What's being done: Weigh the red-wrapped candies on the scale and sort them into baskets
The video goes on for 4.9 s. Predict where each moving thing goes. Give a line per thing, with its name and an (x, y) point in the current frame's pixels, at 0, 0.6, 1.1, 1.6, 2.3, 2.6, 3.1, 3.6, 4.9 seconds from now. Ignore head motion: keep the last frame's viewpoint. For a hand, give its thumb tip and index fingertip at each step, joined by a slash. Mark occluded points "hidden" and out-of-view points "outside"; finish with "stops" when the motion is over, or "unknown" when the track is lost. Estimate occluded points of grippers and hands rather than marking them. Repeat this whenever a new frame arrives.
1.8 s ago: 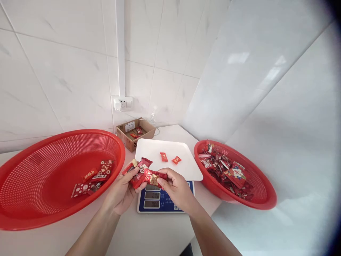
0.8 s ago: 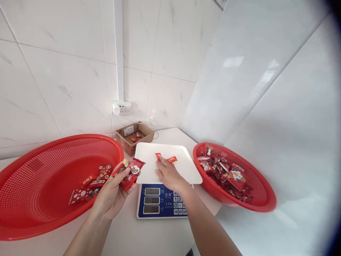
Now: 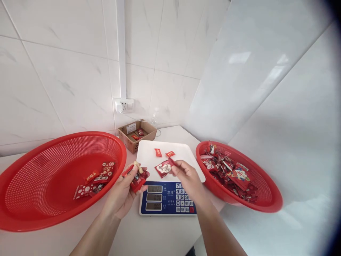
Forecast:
dark red candy with white heart: (165, 168) (178, 161) stops
dark red candy with white heart: hidden hidden (153, 181) (156, 171) (157, 157) (150, 156) (153, 156) stops
thin gold candy: (139, 167) (142, 171) (147, 174) (140, 167) (133, 164) (135, 164) (152, 170) (170, 158) (165, 157)
small red and black candy: (137, 183) (140, 186) (143, 189) (138, 186) (133, 182) (133, 182) (138, 179) (125, 170) (177, 172)
left hand: (139, 167)/(140, 166) (143, 169)/(146, 169) (147, 171)/(149, 174) (143, 168)/(142, 170) (137, 163)/(137, 167) (138, 165)/(138, 168) (151, 177)/(146, 174) (130, 173)/(128, 165) (139, 185)/(138, 172)
right hand: (172, 165)/(170, 166) (169, 168)/(166, 164) (155, 182)/(157, 188) (165, 174)/(166, 181) (163, 161)/(160, 161) (158, 161)/(154, 159) (156, 168)/(153, 166) (175, 160)/(172, 154) (183, 168)/(179, 165)

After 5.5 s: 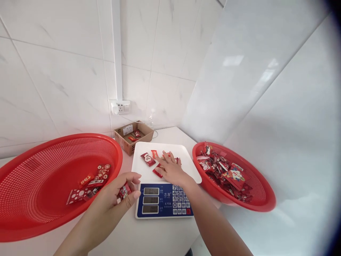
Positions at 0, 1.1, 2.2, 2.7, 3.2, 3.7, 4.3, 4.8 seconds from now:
red square candy with yellow label: (159, 171) (161, 163) stops
small red candy with pale label: (125, 191) (131, 198) (163, 216) (163, 194) (168, 171) stops
left hand: (138, 189)/(138, 180) (133, 197)/(139, 173) (160, 213)/(168, 195) (152, 195)/(153, 182) (134, 181)/(134, 171) stops
right hand: (155, 168)/(154, 157) (151, 200)/(143, 183) (169, 209)/(168, 219) (170, 196)/(166, 191) (174, 174)/(169, 172) (170, 168)/(166, 164) (170, 168)/(167, 160) (170, 172)/(167, 163)

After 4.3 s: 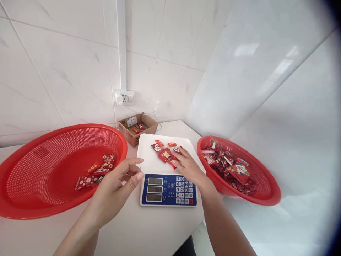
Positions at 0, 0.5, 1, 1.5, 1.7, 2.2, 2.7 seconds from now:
right hand: (174, 160)/(171, 152) (175, 164)/(171, 155) (174, 164)/(170, 157) (174, 159)/(172, 151) (174, 158)/(172, 151) (162, 157)/(160, 151) (155, 152)/(154, 145)

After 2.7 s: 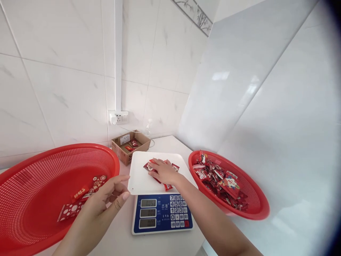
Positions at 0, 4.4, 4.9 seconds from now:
right hand: (148, 171)/(147, 163) (202, 187)/(200, 181) (202, 187)/(200, 181)

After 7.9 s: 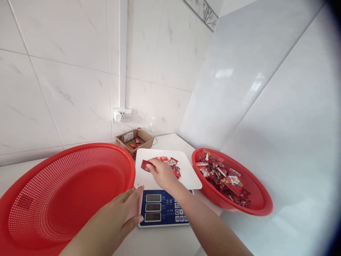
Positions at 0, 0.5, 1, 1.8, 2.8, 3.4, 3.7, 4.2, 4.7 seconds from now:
red square candy with yellow label: (147, 166) (95, 194) stops
small orange-red candy: hidden hidden hidden (155, 158) (88, 183) stops
small red candy with pale label: hidden hidden hidden (174, 180) (174, 180) (169, 176) (164, 170) (74, 190) (74, 190)
left hand: (136, 211)/(140, 190) (122, 201)/(135, 192) (123, 205)/(134, 202) (125, 199)/(132, 196) (123, 199)/(133, 191) (122, 198)/(133, 189) (121, 198)/(133, 190) (120, 199)/(133, 188) (120, 198)/(132, 186)
right hand: (147, 165)/(143, 164) (153, 170)/(152, 164) (156, 166)/(151, 164) (155, 160)/(151, 159) (155, 167)/(150, 159) (170, 179)/(164, 177) (164, 173)/(159, 172) (145, 162)/(144, 152) (161, 163)/(158, 159)

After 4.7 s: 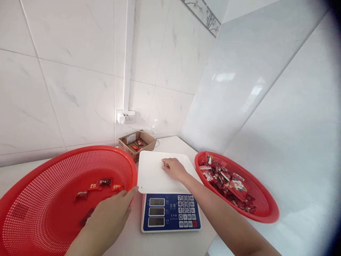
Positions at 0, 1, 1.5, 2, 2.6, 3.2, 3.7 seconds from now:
thin gold candy: (164, 165) (72, 210) stops
large red snack packet: hidden hidden hidden (214, 168) (144, 182) (156, 186) (162, 174)
right hand: (164, 166)/(161, 161) (168, 165)/(166, 154) (207, 183)/(204, 169) (217, 170)/(212, 167) (160, 198)/(155, 174) (167, 176)/(167, 188) (171, 165)/(173, 177)

